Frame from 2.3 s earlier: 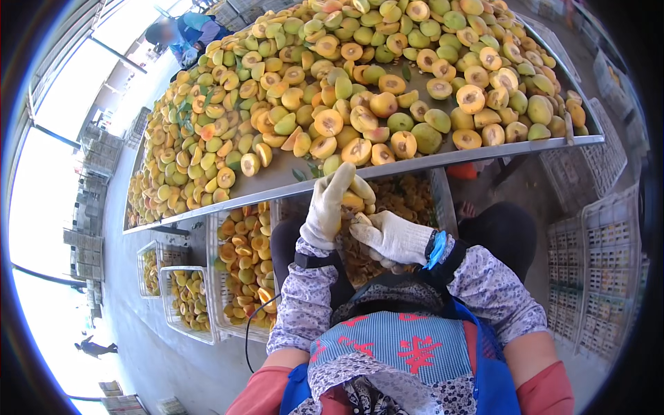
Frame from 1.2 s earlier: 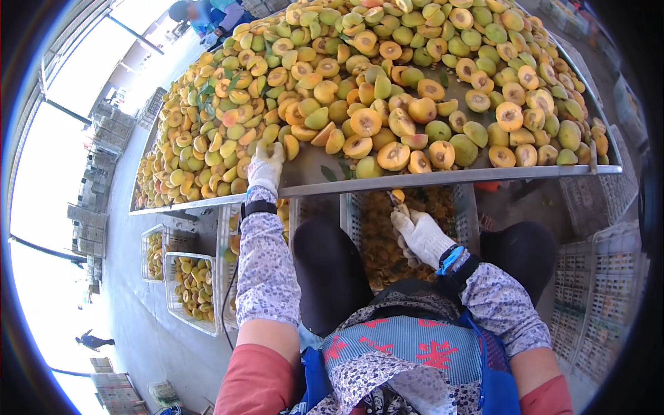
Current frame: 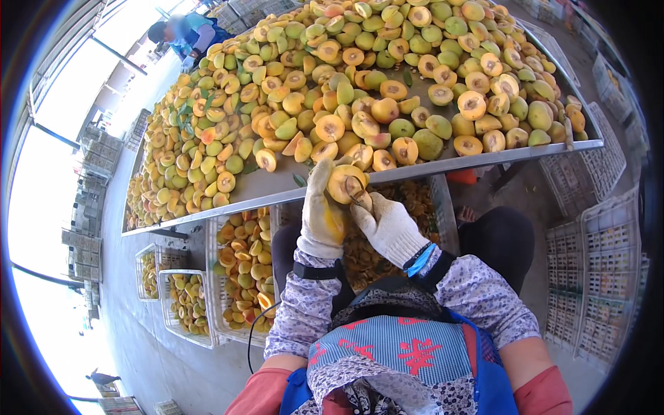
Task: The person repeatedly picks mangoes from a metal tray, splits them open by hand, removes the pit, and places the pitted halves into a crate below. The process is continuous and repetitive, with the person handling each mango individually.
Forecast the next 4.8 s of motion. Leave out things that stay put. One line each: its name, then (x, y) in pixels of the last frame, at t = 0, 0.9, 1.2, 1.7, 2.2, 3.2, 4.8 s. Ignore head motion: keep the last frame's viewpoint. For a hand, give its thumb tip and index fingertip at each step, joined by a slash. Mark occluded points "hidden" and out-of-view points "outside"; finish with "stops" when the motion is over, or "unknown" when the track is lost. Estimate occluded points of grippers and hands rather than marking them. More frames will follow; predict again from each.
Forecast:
looped pitting knife: (359, 195) (359, 202) (359, 208) (358, 204) (358, 206) (363, 201) (357, 220)
yellow fruit half: (347, 184) (347, 194) (350, 196) (347, 195) (345, 197) (346, 190) (356, 202)
left hand: (321, 164)/(343, 155) (332, 168)/(354, 170) (332, 171)/(355, 172) (330, 164)/(352, 166) (322, 168)/(344, 168) (323, 164)/(351, 164) (350, 167)/(368, 195)
right hand: (356, 206)/(363, 211) (357, 215)/(370, 214) (349, 219)/(351, 221) (356, 218)/(369, 214) (355, 220)/(370, 214) (356, 215)/(368, 210) (351, 225)/(359, 251)

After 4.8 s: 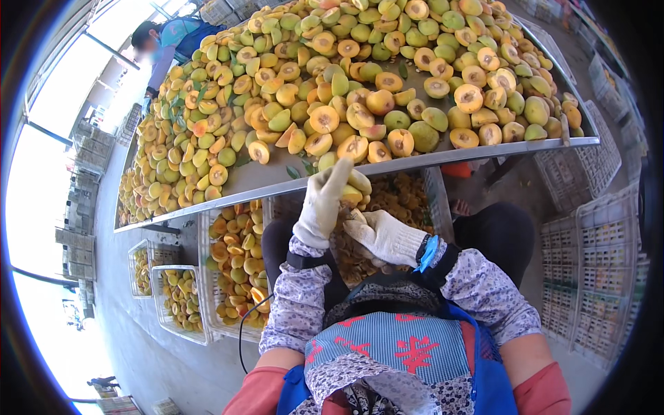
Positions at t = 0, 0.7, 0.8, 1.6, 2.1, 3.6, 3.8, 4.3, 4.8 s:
looped pitting knife: (351, 213) (372, 218) (362, 214) (331, 188) (339, 195) (354, 211) (370, 223) (385, 217) (375, 219)
yellow fruit half: (351, 194) (254, 201) hidden hidden hidden hidden hidden hidden hidden
yellow fruit half: (258, 153) (258, 153) (258, 153) (313, 176) (324, 187) (333, 192) (284, 185) hidden hidden
left hand: (343, 159)/(362, 188) (232, 173)/(250, 175) (211, 193)/(212, 195) (286, 149)/(300, 153) (289, 166)/(329, 160) (303, 155)/(336, 159) (249, 160)/(275, 150) (278, 283)/(269, 275) (260, 306)/(248, 295)
right hand: (344, 218)/(353, 245) (367, 229)/(379, 226) (363, 225)/(376, 224) (329, 204)/(338, 199) (335, 207)/(345, 207) (352, 227)/(362, 238) (372, 236)/(384, 229) (388, 228)/(399, 220) (379, 230)/(385, 218)

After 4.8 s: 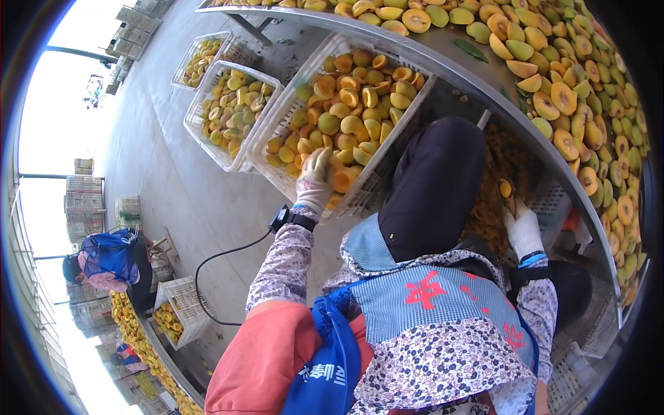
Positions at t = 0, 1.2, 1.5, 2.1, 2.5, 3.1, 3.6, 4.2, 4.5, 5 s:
looped pitting knife: (507, 196) (507, 180) (519, 163) (542, 150) (539, 151) (536, 163) (558, 182) (515, 197) (516, 181) (543, 164)
yellow fruit half: hidden (500, 27) (490, 43) (541, 127) (544, 137) (551, 151) (568, 175) (434, 66) hidden hidden
left hand: (329, 169)/(328, 150) (505, 34)/(480, 33) (494, 40)/(490, 32) (539, 88)/(549, 95) (549, 99)/(555, 117) (565, 114)/(562, 140) (589, 144)/(576, 172) (430, 18)/(443, 37) (469, 18)/(445, 24) (520, 45)/(509, 36)
right hand: (505, 208)/(511, 202) (503, 185)/(508, 185) (514, 172)/(519, 173) (535, 159)/(538, 160) (534, 159)/(532, 163) (533, 165)/(519, 167) (560, 186)/(543, 220) (511, 207)/(516, 211) (513, 189)/(517, 194) (538, 172)/(537, 168)

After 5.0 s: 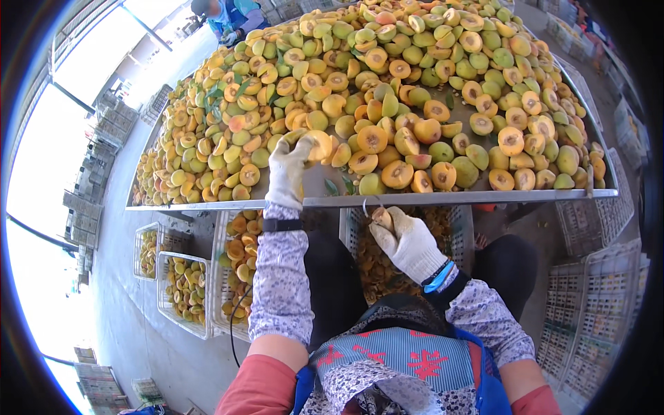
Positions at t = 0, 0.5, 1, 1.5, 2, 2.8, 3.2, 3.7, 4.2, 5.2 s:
looped pitting knife: (379, 215) (385, 205) (382, 210) (379, 221) (380, 222) (380, 226) (387, 233) (382, 232) (396, 229) (391, 205)
yellow fruit half: (317, 146) (371, 194) (372, 203) (379, 207) (379, 208) (387, 219) (393, 229) (393, 220) (275, 207) hidden
left hand: (311, 137)/(306, 133) (342, 171)/(363, 160) (342, 175)/(373, 175) (361, 166)/(388, 188) (368, 165)/(390, 189) (389, 182)/(400, 205) (398, 194)/(408, 215) (375, 182)/(394, 196) (250, 175)/(267, 172) (337, 150)/(334, 138)
right hand: (373, 229)/(380, 219) (379, 220)/(382, 215) (376, 224)/(378, 223) (370, 232)/(368, 238) (372, 225)/(374, 255) (378, 230)/(376, 264) (386, 237)/(393, 272) (376, 242)/(376, 268) (389, 243)/(389, 253) (383, 219)/(387, 216)

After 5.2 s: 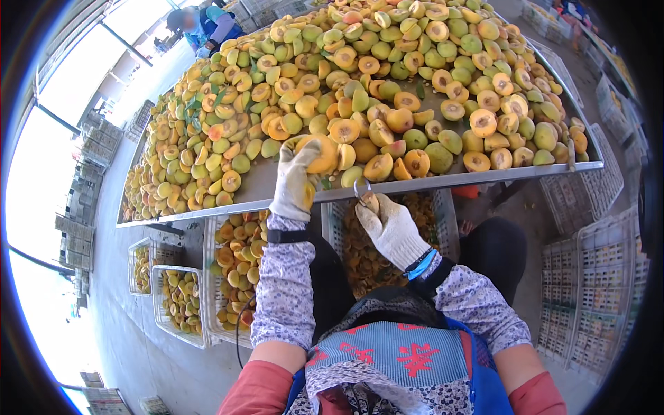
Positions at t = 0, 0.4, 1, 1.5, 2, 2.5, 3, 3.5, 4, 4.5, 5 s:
looped pitting knife: (366, 196) (364, 197) (361, 209) (362, 215) (373, 234) (380, 213) (370, 196) (364, 200) (363, 205) (363, 214) (364, 222)
yellow fruit half: (319, 154) (350, 184) (359, 194) (367, 206) (250, 216) hidden hidden hidden hidden hidden hidden
yellow fruit half: (315, 158) (315, 158) (315, 158) (315, 158) (315, 158) (327, 155) (333, 175) (357, 190) (357, 195) (360, 200) (366, 203)
left hand: (311, 148)/(308, 137) (324, 168)/(335, 159) (342, 167)/(363, 174) (351, 164)/(372, 188) (226, 185)/(237, 190) (338, 151)/(323, 153) (327, 153)/(328, 151) (321, 163)/(343, 164) (325, 167)/(357, 172) (334, 167)/(366, 186) (344, 168)/(372, 187)
right hand: (359, 210)/(365, 208) (361, 208)/(364, 205) (354, 217)/(354, 222) (365, 219)/(370, 258) (374, 246)/(390, 239) (380, 225)/(393, 221) (365, 211)/(372, 204) (358, 213)/(368, 207) (357, 217)/(365, 217) (355, 223)/(359, 223) (352, 229)/(353, 231)

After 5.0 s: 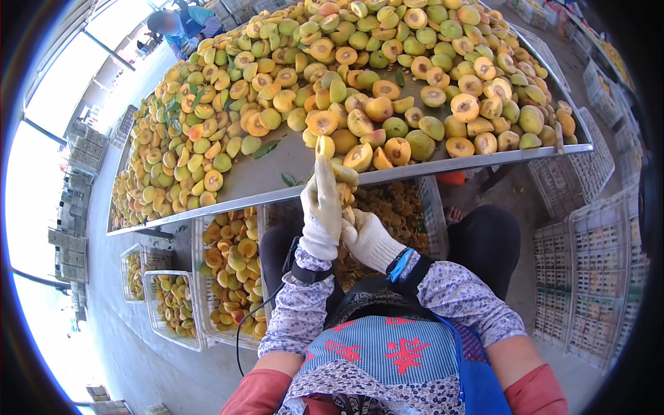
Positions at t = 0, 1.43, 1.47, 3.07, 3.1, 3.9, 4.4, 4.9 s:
looped pitting knife: (348, 214) (348, 192) (349, 188) (339, 178) (337, 178) (345, 191) (345, 187) (327, 232)
yellow fruit half: (325, 147) (323, 148) (322, 146) (324, 166) (324, 166) (340, 172) (347, 176) (275, 195)
left hand: (322, 160)/(352, 178) (305, 143)/(293, 145) (319, 142)/(303, 142) (304, 152)/(316, 135) (304, 152)/(316, 136) (324, 139)/(347, 155) (336, 141)/(353, 166) (244, 170)/(256, 179)
right hand: (335, 222)/(337, 223) (346, 207)/(355, 207) (345, 201)/(352, 201) (327, 186)/(329, 198) (326, 186)/(327, 202) (332, 192)/(336, 216) (342, 187)/(353, 227) (331, 245)/(344, 242)

